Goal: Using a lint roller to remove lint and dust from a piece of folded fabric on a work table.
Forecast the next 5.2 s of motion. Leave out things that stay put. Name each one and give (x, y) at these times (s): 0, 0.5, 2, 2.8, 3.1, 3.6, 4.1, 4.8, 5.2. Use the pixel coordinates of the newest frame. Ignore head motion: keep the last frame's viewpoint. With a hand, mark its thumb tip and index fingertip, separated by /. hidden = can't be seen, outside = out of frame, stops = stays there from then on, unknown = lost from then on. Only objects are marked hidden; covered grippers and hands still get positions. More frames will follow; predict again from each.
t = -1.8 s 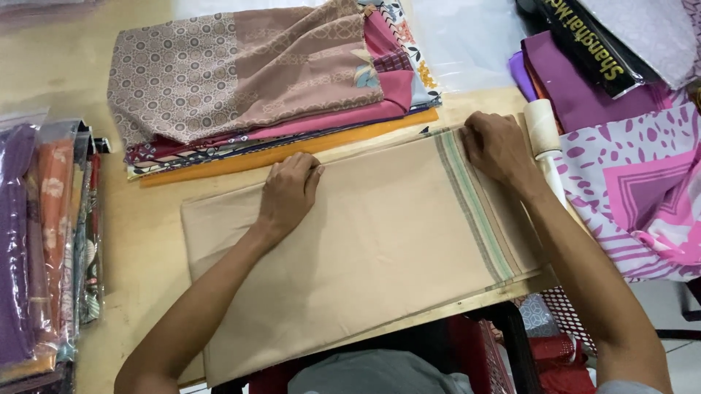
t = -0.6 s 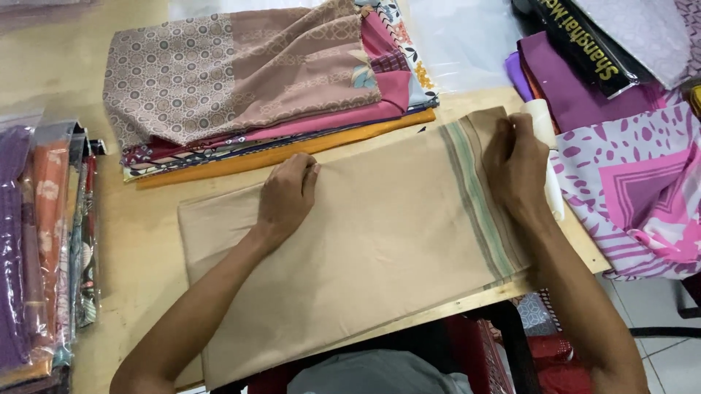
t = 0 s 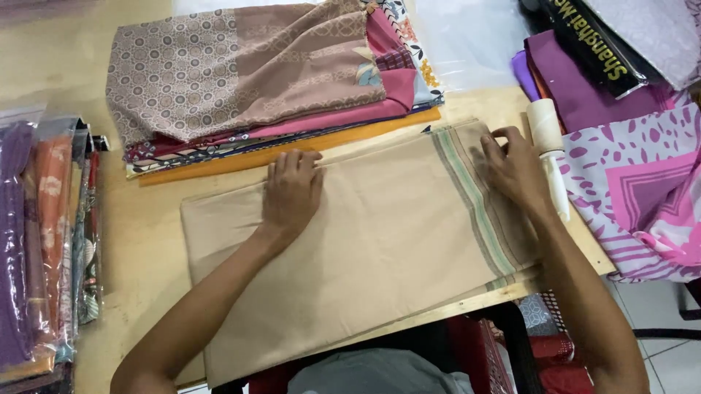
white lint roller: (550, 151) (550, 151) (550, 151) (551, 151) (540, 146) (297, 247) (285, 250) (385, 185) (291, 227)
left hand: (323, 172)/(319, 161) (431, 219)/(444, 185) (381, 236)/(385, 199) (278, 225)/(273, 194) (306, 244)/(302, 203) (260, 237)/(257, 195) (258, 221)/(241, 181) (250, 215)/(233, 189) (238, 221)/(231, 180)
right hand: (479, 140)/(492, 137) (510, 202)/(520, 172) (389, 248)/(384, 207) (549, 173)/(564, 167) (537, 159)/(550, 170) (308, 272)/(314, 259) (305, 284)/(300, 265) (385, 221)/(401, 206) (313, 268)/(301, 239)

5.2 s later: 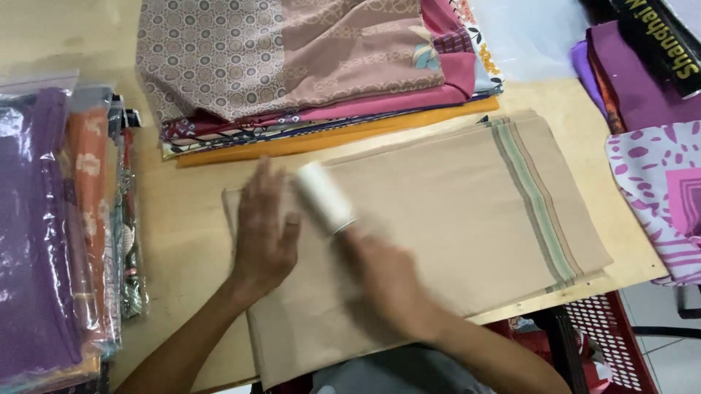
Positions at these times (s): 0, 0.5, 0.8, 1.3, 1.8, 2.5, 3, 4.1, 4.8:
white lint roller: (338, 219) (543, 161) (317, 262) (513, 164) (309, 277) (551, 167) (342, 280) (375, 266) (386, 284)
left hand: (296, 213)/(286, 167) (313, 224)/(300, 180) (280, 244)/(285, 179) (334, 245)/(326, 199) (278, 229)/(281, 180) (336, 252)/(331, 201) (305, 254)/(314, 199) (329, 254)/(328, 199) (309, 231)/(313, 192)
right hand: (361, 264)/(346, 232) (537, 175)/(541, 177) (341, 314)/(337, 280) (508, 182)/(515, 183) (330, 315)/(326, 286) (549, 181)/(552, 187) (377, 322)/(353, 288) (405, 309)/(389, 269) (409, 318)/(401, 286)

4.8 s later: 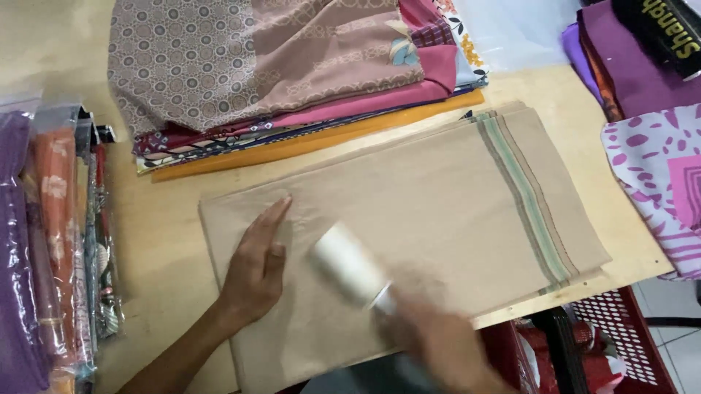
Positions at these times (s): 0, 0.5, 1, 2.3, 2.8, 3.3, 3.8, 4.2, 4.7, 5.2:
white lint roller: (372, 290) (535, 206) (388, 312) (469, 281) (427, 326) (578, 268) (372, 326) (581, 230) (410, 299) (463, 281)
left hand: (281, 243)/(289, 200) (319, 267)/(319, 216) (352, 294)/(364, 232) (370, 325)/(376, 257) (375, 342)/(366, 242) (369, 340)/(375, 257) (355, 318)/(325, 235) (364, 315)/(364, 247) (364, 312)/(358, 245) (362, 309)/(345, 232)
right hand: (399, 323)/(391, 290) (535, 230)/(546, 225) (401, 342)/(402, 321) (472, 316)/(481, 304) (447, 322)/(459, 294) (577, 295)/(585, 294) (388, 356)/(389, 329) (580, 254)/(591, 257) (421, 332)/(430, 301) (472, 316)/(482, 316)

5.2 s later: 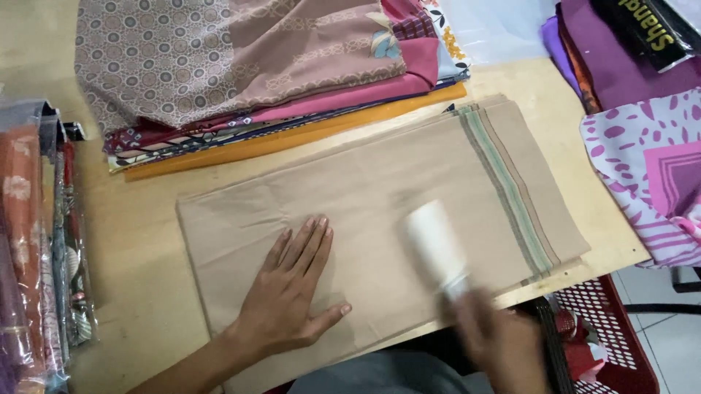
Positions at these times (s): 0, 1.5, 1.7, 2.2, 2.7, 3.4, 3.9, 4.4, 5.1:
white lint roller: (450, 275) (534, 245) (365, 301) (555, 202) (355, 260) (325, 273) (537, 139) (235, 267) (525, 159)
left hand: (349, 306)/(330, 229) (343, 297)/(339, 238) (302, 260)/(305, 209) (316, 260)/(304, 210) (268, 219)/(261, 176) (240, 203)/(203, 163) (269, 212)/(243, 172) (125, 177)/(145, 171) (207, 183)/(202, 173)
right hand: (459, 309)/(470, 309) (532, 278)/(546, 263) (386, 333)/(385, 306) (552, 229)/(559, 227) (374, 291)/(384, 285) (354, 305)/(354, 284) (539, 162)/(545, 165) (252, 303)/(258, 282) (524, 182)/(530, 185)

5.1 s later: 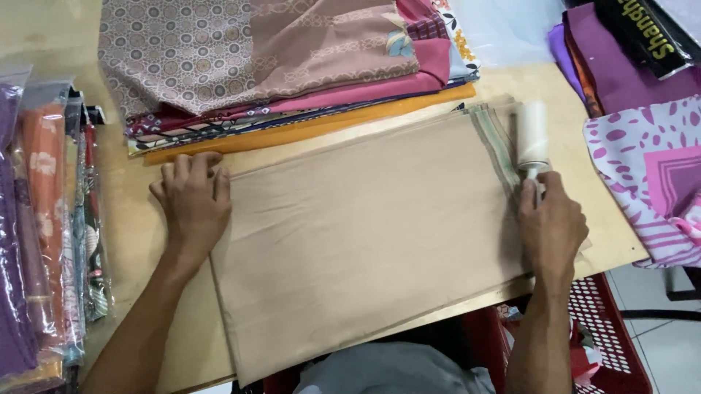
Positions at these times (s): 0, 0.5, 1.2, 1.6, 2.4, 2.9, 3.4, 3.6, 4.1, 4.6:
white lint roller: (532, 159) (233, 249) (550, 158) (285, 274) (532, 174) (316, 288) (556, 196) (452, 219) (398, 247) (520, 207)
left hand: (224, 172)/(218, 162) (154, 175)/(184, 151) (270, 200)/(265, 157) (196, 155)/(212, 144) (293, 222)/(295, 176) (212, 185)/(263, 164) (314, 244)/(319, 194) (304, 224)/(306, 181) (308, 234)/(305, 187) (329, 258)/(334, 209)
right hand: (531, 181)/(537, 184) (262, 288)/(260, 268) (549, 180)/(556, 184) (314, 309)/(313, 291) (528, 206)/(535, 200) (335, 325)/(342, 301) (549, 221)/(558, 221) (448, 256)/(454, 254) (408, 284)/(416, 255) (518, 240)/(523, 235)

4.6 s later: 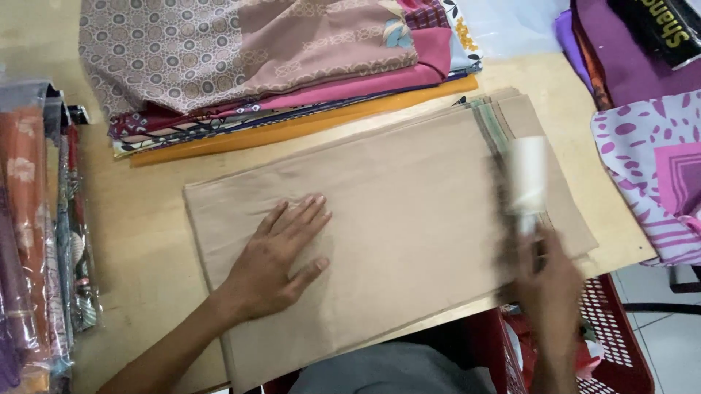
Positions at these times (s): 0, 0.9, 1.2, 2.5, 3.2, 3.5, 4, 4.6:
white lint roller: (527, 205) (571, 219) (371, 348) (500, 255) (286, 271) (374, 204) (476, 170) (316, 192)
left hand: (328, 261)/(332, 210) (346, 296)/(358, 237) (310, 238)/(317, 191) (311, 238)/(312, 191) (248, 222)/(226, 164) (294, 221)/(279, 173) (272, 197)/(245, 164) (276, 208)/(267, 158)
right hand: (524, 239)/(529, 233) (572, 250)/(579, 238) (399, 375)/(391, 345) (502, 289)/(512, 276) (316, 302)/(314, 278) (395, 246)/(393, 218) (457, 222)/(472, 202) (340, 244)/(331, 225)

